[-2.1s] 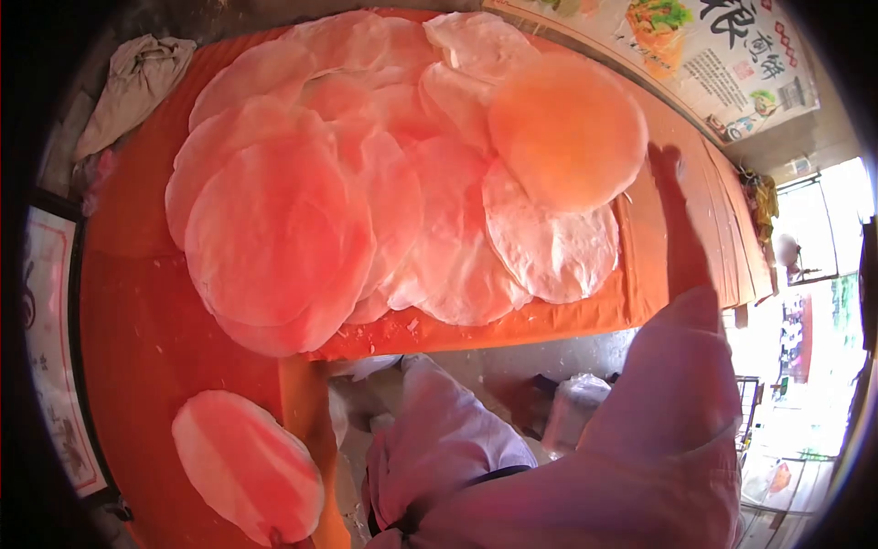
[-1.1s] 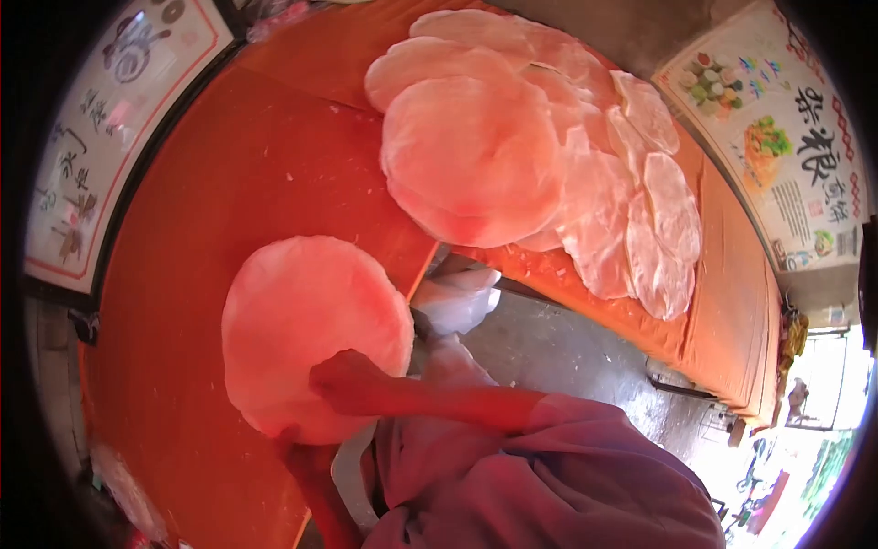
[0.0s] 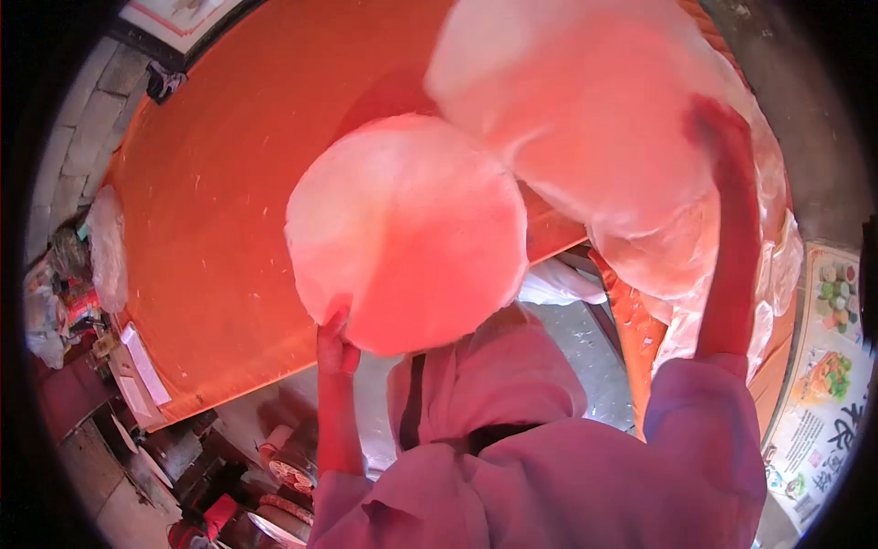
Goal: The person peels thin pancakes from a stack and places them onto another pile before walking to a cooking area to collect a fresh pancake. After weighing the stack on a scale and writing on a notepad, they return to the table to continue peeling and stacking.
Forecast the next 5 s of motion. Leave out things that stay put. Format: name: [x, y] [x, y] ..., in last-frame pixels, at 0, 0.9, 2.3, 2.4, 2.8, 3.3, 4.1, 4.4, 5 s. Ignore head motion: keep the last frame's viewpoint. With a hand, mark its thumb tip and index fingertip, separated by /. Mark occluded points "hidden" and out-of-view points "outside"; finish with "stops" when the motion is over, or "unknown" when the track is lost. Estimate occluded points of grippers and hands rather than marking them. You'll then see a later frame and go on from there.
stack of thin round pancakes: [406, 233] [388, 233] [413, 236] [411, 235] [423, 216] [414, 233] [431, 213] [419, 229] [402, 243]
thin round pancake: [576, 103] [606, 144] hidden hidden hidden hidden hidden hidden hidden
thin round pancake: hidden [371, 248] [575, 68] [607, 53] [670, 104] [670, 104] [670, 104] [670, 104] hidden
thin round pancake: hidden hidden hidden hidden hidden [402, 246] [663, 5] stops
thin round pancake: hidden hidden hidden hidden hidden hidden hidden [381, 277] [656, 80]
left hand: [342, 310]/[344, 288] [340, 304]/[334, 274] [348, 327]/[346, 297] [347, 327]/[347, 298] [358, 303]/[354, 270] [353, 314]/[343, 292] [362, 301]/[355, 268] [339, 314]/[341, 288] [340, 321]/[351, 303]
right hand: [702, 109]/[690, 103] [386, 313]/[387, 303] [684, 32]/[672, 35] [718, 52]/[714, 55] [464, 245]/[471, 222] [435, 228]/[433, 217] [458, 234]/[446, 220] [430, 269]/[425, 255] [762, 106]/[755, 95]

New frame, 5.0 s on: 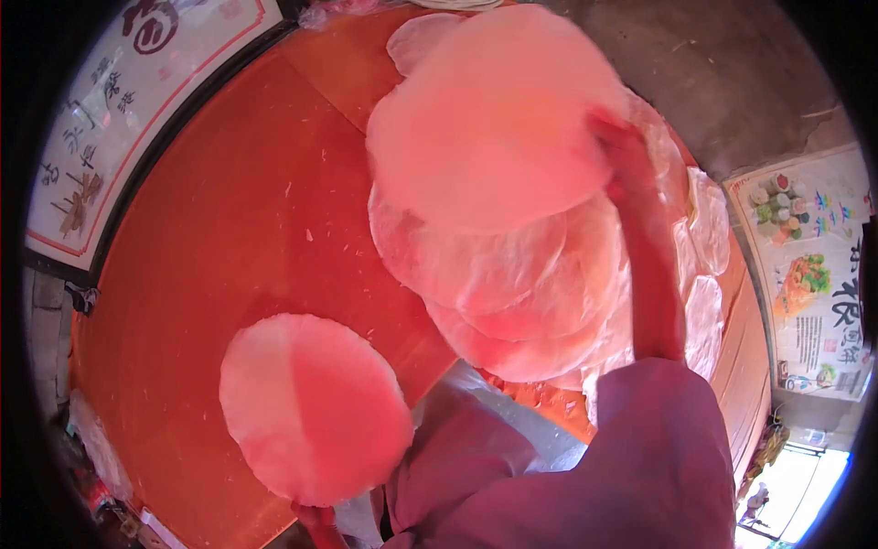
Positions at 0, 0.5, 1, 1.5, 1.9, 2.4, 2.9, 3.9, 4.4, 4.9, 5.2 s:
stack of thin round pancakes: [316, 408] [312, 412] [314, 413] [303, 411] [302, 441] [295, 434] [269, 451] [298, 429] [279, 438] [277, 446] [296, 431]
thin round pancake: [487, 135] [467, 166] [467, 166] [467, 166] [467, 166] hidden hidden hidden hidden hidden hidden
thin round pancake: [521, 75] [581, 104] [531, 38] hidden hidden hidden hidden hidden hidden hidden hidden
thin round pancake: hidden hidden hidden [305, 430] [308, 377] [463, 257] [427, 312] stops
thin round pancake: hidden hidden hidden hidden hidden hidden [260, 486] [302, 284] [308, 122] stops
thin round pancake: hidden hidden hidden hidden hidden hidden hidden hidden [281, 467] [284, 465] [329, 350]
left hand: [296, 488]/[298, 469] [299, 484]/[299, 463] [298, 485]/[296, 464] [295, 489]/[274, 464] [279, 509]/[266, 486] [277, 517]/[274, 491] [281, 508]/[272, 484] [292, 508]/[283, 487] [274, 518]/[269, 489] [272, 512]/[265, 491] [290, 505]/[281, 486]
right hand: [594, 120]/[583, 109] [631, 27]/[618, 22] [564, 120]/[561, 119] [320, 467]/[307, 451] [313, 380]/[308, 369] [549, 249]/[563, 232] [302, 503]/[293, 486] [316, 213]/[329, 203] [306, 493]/[283, 456] [297, 479]/[292, 467] [289, 362]/[278, 339]

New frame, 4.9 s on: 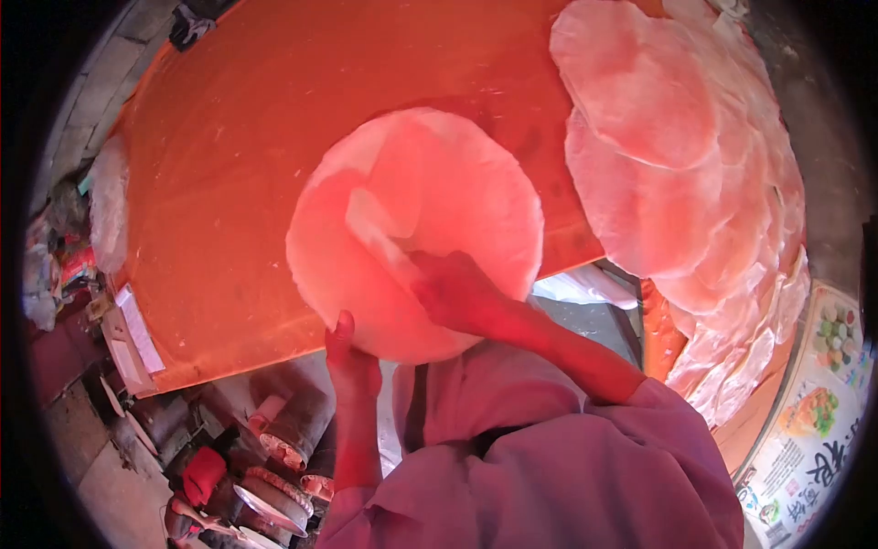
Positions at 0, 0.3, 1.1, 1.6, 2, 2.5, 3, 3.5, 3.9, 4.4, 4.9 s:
stack of thin round pancakes: [414, 233] [421, 235] [437, 220] [422, 228] [420, 232] [420, 241] [418, 239] [435, 217] [416, 231] [411, 245] [408, 246]
thin round pancake: [384, 268] [592, 153] [638, 86] stops
thin round pancake: hidden hidden hidden [396, 260] [556, 208] [753, 139] outside outside hidden hidden hidden
thin round pancake: hidden hidden hidden hidden hidden hidden hidden [401, 261] [383, 259] [545, 59] outside
left hand: [353, 319]/[345, 289] [359, 323]/[352, 296] [378, 314]/[367, 273] [376, 307]/[362, 279] [363, 327]/[348, 297] [358, 328]/[354, 298] [359, 328]/[354, 297] [389, 301]/[368, 263] [375, 312]/[359, 280] [346, 326]/[338, 297] [337, 334]/[336, 295]
right hand: [421, 285]/[419, 267] [694, 118]/[669, 95] [572, 149]/[558, 141] [422, 288]/[415, 276] [494, 235]/[474, 206] [785, 92]/[767, 80] outside [430, 284]/[423, 262] [427, 272]/[422, 245] outside [596, 109]/[584, 105]

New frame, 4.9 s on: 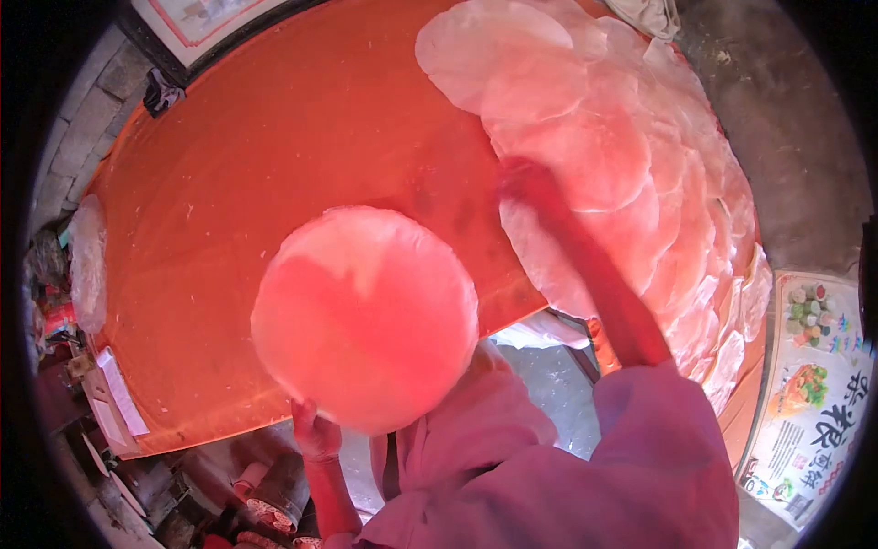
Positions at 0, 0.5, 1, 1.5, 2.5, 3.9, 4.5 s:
stack of thin round pancakes: [365, 318] [362, 315] [342, 332] [332, 332] [324, 335] [310, 345] [321, 335]
thin round pancake: hidden [338, 343] [477, 217] [520, 167] stops
thin round pancake: hidden hidden hidden hidden [316, 343] [515, 223] [515, 223]
left hand: [310, 399]/[307, 365] [324, 383]/[317, 353] [289, 408]/[277, 382] [294, 411]/[284, 377] [285, 411]/[274, 389] [287, 406]/[280, 380] [284, 400]/[272, 387]
right hand: [522, 172]/[512, 170] [373, 355]/[367, 338] [541, 148]/[523, 136] [466, 311]/[466, 285] [355, 338]/[353, 336] [313, 403]/[308, 375] [323, 357]/[325, 346]

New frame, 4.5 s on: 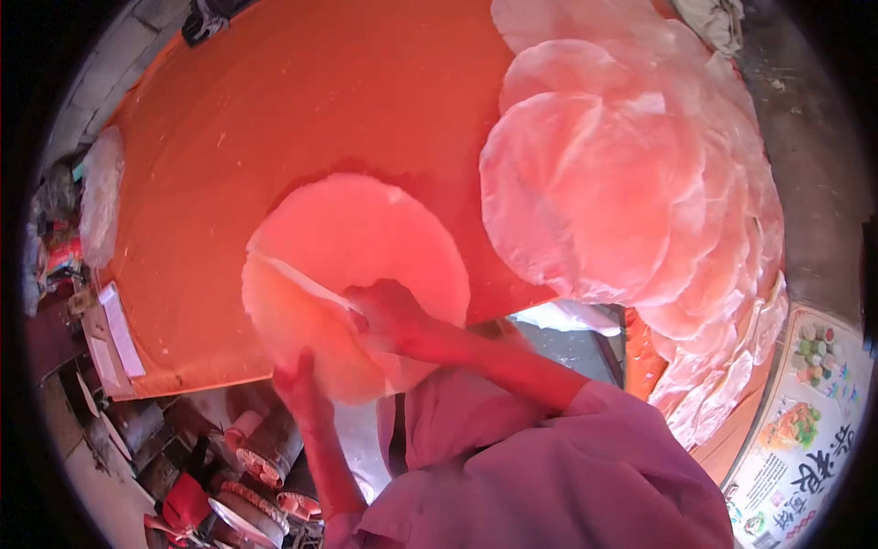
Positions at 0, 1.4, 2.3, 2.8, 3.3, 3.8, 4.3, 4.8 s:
stack of thin round pancakes: [357, 284] [345, 284] [344, 314] [344, 288] [340, 272] [340, 282] [309, 312] [280, 289]
thin round pancake: [322, 323] [524, 50] [524, 50] [524, 50] [524, 50] [524, 50] hidden hidden
thin round pancake: hidden [318, 328] [389, 223] outside outside stops
thin round pancake: hidden hidden hidden hidden hidden [320, 329] [405, 135] [498, 119]
left hand: [306, 352]/[292, 336] [325, 338]/[301, 314] [291, 372]/[282, 348] [291, 370]/[285, 347] [296, 351]/[293, 320] [298, 354]/[280, 331] [270, 376]/[260, 353] [206, 337]/[198, 311]
right hand: [360, 307]/[362, 296] [350, 339]/[337, 315] [418, 236]/[415, 237] outside [375, 267]/[361, 259] [336, 336]/[324, 313] [499, 88]/[496, 95] [612, 102]/[584, 96]

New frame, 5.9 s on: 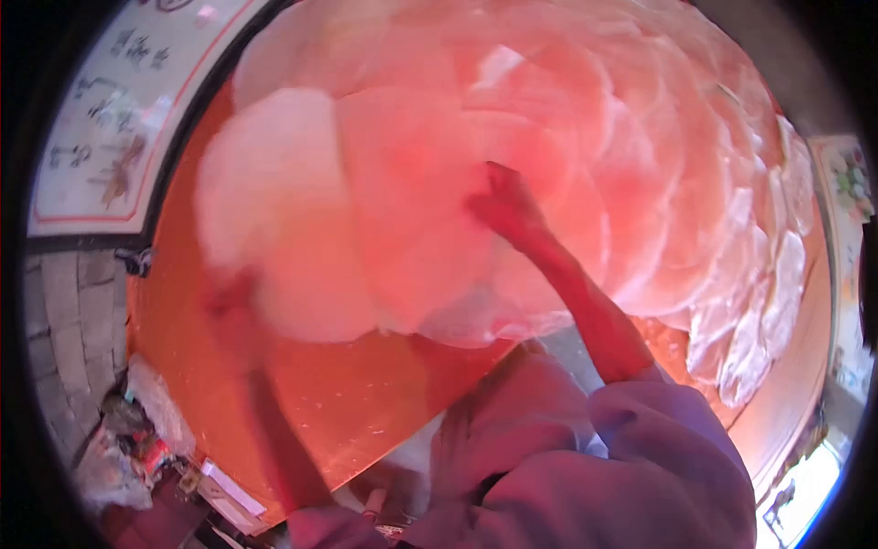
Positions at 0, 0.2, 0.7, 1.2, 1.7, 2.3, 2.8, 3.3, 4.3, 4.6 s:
stack of thin round pancakes: [285, 217] [245, 221] [187, 241] [81, 261] [117, 138] [397, 325] [334, 343] [266, 323] [336, 339] [406, 343]
thin round pancake: [412, 206] [368, 197] [330, 213] [204, 267] [491, 169] [524, 297] [515, 293] [458, 277] [477, 329] [509, 332]
left hand: [245, 271]/[230, 254] [165, 279]/[153, 256] [109, 271]/[97, 245] unknown
right hand: [461, 197]/[467, 172] [476, 207]/[493, 168] [577, 380]/[591, 357] [545, 415]/[551, 388] [643, 357]/[584, 341] [570, 369]/[554, 355] [552, 340]/[550, 323] [506, 336]/[501, 303] [547, 382]/[543, 370] [547, 428]/[549, 416]

